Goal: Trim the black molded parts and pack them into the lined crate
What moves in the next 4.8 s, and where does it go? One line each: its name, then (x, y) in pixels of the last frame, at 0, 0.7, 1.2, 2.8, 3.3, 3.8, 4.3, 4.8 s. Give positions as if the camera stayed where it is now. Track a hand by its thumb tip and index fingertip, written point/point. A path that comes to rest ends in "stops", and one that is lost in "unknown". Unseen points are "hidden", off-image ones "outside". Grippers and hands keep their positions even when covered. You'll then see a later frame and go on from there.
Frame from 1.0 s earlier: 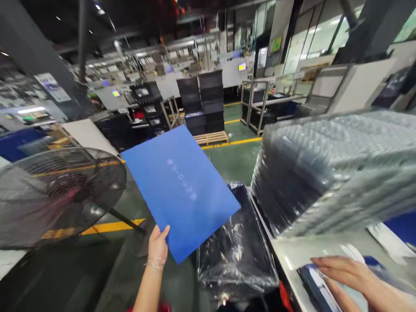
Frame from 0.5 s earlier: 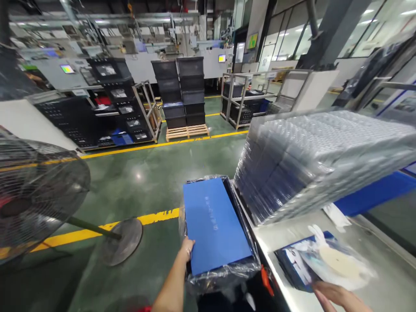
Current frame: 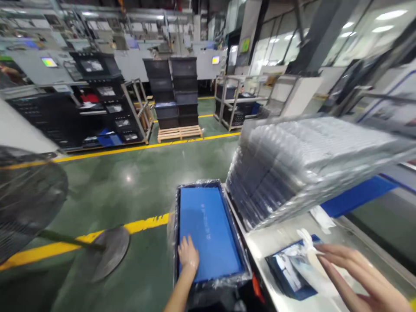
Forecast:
clear plastic tray: hidden (338, 128) (337, 128) hidden (156, 135) (202, 232) (203, 228) (204, 234)
left hand: (190, 250)/(188, 236) (277, 189)/(281, 172) (292, 190)/(295, 170) (206, 137)/(191, 126) (129, 178)/(120, 182) (186, 230)/(183, 223) (191, 228)/(188, 217) (195, 234)/(190, 222)
right hand: (324, 254)/(317, 248) (294, 167)/(303, 180) (291, 168)/(302, 181) unknown

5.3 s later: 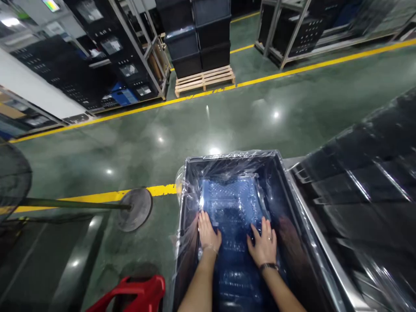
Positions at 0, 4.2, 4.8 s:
clear plastic tray: (235, 240) (228, 219) (228, 219)
left hand: (213, 230)/(205, 214) outside (274, 278)/(270, 266)

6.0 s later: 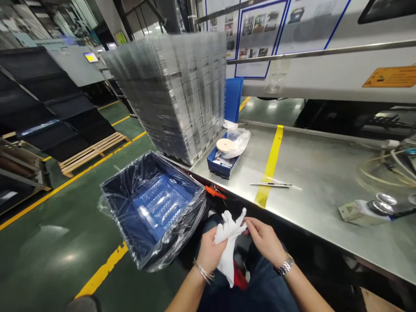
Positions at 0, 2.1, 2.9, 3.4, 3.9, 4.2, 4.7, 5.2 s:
white glove: (229, 238) (235, 242) (217, 230) (195, 223) (152, 257) (159, 251) (128, 246) (143, 250)
red air blow gun: (215, 192) (215, 192) (215, 192) (215, 192) (211, 193) (212, 191) (206, 245) (197, 200)
left hand: (233, 239)/(233, 232) (237, 264)/(246, 262) unknown

